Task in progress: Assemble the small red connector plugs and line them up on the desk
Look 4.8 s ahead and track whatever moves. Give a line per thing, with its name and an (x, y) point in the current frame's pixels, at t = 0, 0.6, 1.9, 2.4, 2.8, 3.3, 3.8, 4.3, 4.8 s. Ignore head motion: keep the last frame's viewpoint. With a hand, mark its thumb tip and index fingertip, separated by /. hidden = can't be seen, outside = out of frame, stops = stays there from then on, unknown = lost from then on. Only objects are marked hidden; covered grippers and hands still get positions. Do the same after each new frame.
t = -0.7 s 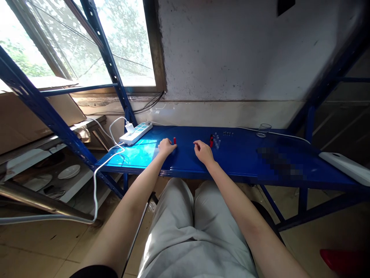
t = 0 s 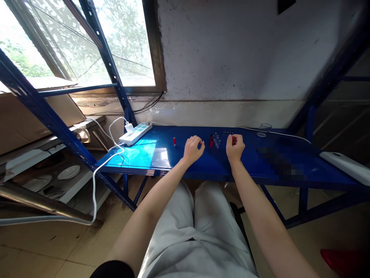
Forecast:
left hand: (202, 142)/(201, 145) (209, 145)/(211, 140) (208, 147)/(209, 148) (210, 147)/(210, 146) (210, 146)/(211, 146) (209, 145)/(209, 145) (206, 144)/(207, 143) (207, 144)/(209, 138) (209, 146)/(212, 140)
right hand: (229, 136)/(228, 137) (222, 147)/(222, 145) (216, 147)/(219, 148) (217, 147)/(218, 149) (219, 148)/(219, 148) (218, 147)/(218, 147) (218, 147)/(218, 148) (216, 148)/(216, 148) (214, 147)/(215, 147)

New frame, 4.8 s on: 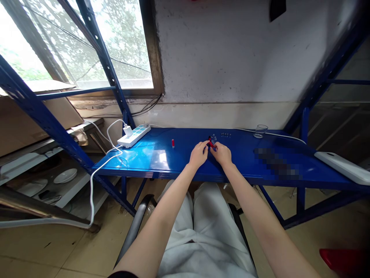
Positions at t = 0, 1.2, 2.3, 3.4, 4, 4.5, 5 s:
red connector plug: (211, 144) (207, 147) (177, 144) stops
left hand: (207, 147)/(210, 142) (206, 144)/(205, 145) (177, 141)/(177, 140) (176, 141)/(176, 139) (180, 140)/(182, 135) (207, 149)/(210, 138) (209, 148)/(211, 141)
right hand: (212, 148)/(213, 149) (207, 150)/(209, 151) (206, 150)/(207, 150) (207, 150)/(207, 151) (211, 146)/(212, 150) (221, 146)/(219, 147) (219, 148)/(217, 148)

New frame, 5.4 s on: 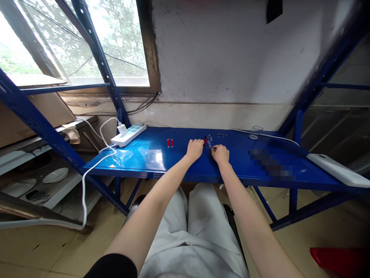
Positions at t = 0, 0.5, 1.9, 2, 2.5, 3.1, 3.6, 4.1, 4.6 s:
black connector plug: (204, 142) (195, 146) (194, 145) (194, 146) (198, 142) (200, 146) (197, 147) stops
clear connector insert: hidden (209, 145) (200, 146) (200, 146) (201, 146) hidden hidden hidden hidden
left hand: (202, 145)/(203, 145) (195, 146)/(194, 145) (192, 145)/(191, 144) (192, 145)/(192, 144) (195, 147)/(196, 139) (195, 150)/(200, 142) (196, 148)/(197, 147) stops
right hand: (213, 148)/(212, 149) (210, 148)/(212, 148) (204, 149)/(203, 150) (204, 149)/(203, 150) (203, 149)/(204, 151) stops

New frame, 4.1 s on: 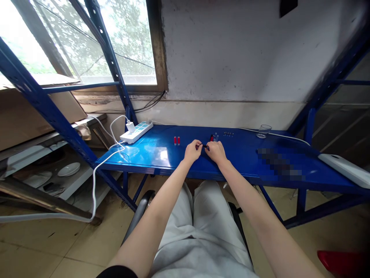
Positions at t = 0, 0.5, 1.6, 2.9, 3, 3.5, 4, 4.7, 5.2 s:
black connector plug: (203, 146) (204, 146) (183, 140) stops
left hand: (201, 146)/(201, 144) (202, 145)/(203, 144) (181, 138)/(184, 138) (181, 138)/(184, 137) (181, 138)/(184, 137) (186, 134)/(188, 135) (204, 149)/(211, 142) (211, 142)/(213, 138) (204, 144)/(204, 143)
right hand: (207, 147)/(208, 150) (207, 147)/(208, 150) (203, 146)/(204, 150) (203, 146)/(204, 150) (203, 146)/(204, 150) (203, 146)/(205, 150) (225, 139)/(222, 143) (216, 146)/(214, 144) (212, 145)/(212, 143)

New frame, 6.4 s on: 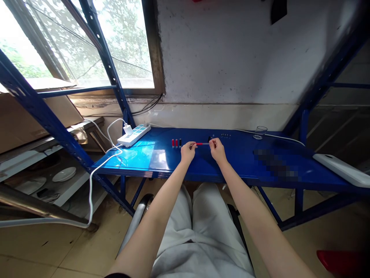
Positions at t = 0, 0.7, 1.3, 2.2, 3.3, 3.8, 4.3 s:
red connector plug: (198, 144) (200, 144) (200, 144) (186, 141) stops
left hand: (196, 144)/(197, 143) (197, 145)/(199, 142) (194, 144)/(195, 139) (177, 142)/(180, 143) (209, 144)/(210, 132) (208, 141)/(210, 141) (204, 144)/(204, 143)
right hand: (211, 141)/(210, 144) (204, 145)/(203, 146) (200, 148)/(200, 148) (183, 146)/(186, 147) (223, 147)/(221, 149) (214, 147)/(213, 145) (208, 146)/(209, 143)

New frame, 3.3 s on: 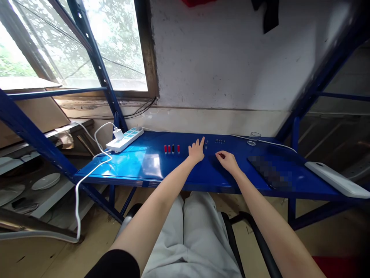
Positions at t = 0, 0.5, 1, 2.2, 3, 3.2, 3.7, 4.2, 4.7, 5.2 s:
black connector plug: hidden hidden (199, 151) (192, 152) (192, 151) (193, 151) (197, 154) (196, 153) (191, 148) (184, 149)
left hand: (203, 151)/(204, 138) (202, 147)/(204, 147) (197, 151)/(197, 150) (192, 153)/(191, 153) (189, 151)/(189, 151) (189, 151)/(189, 150) (195, 153)/(194, 153) (195, 150)/(195, 147) (174, 146)/(178, 146) (171, 148)/(175, 150)
right hand: (217, 154)/(215, 156) (208, 154)/(207, 152) (202, 153)/(203, 149) (203, 148)/(204, 150) (204, 149)/(204, 150) (203, 149)/(203, 150) (201, 152)/(201, 153) (198, 155)/(199, 155) (188, 154)/(192, 155) (182, 153)/(184, 153)

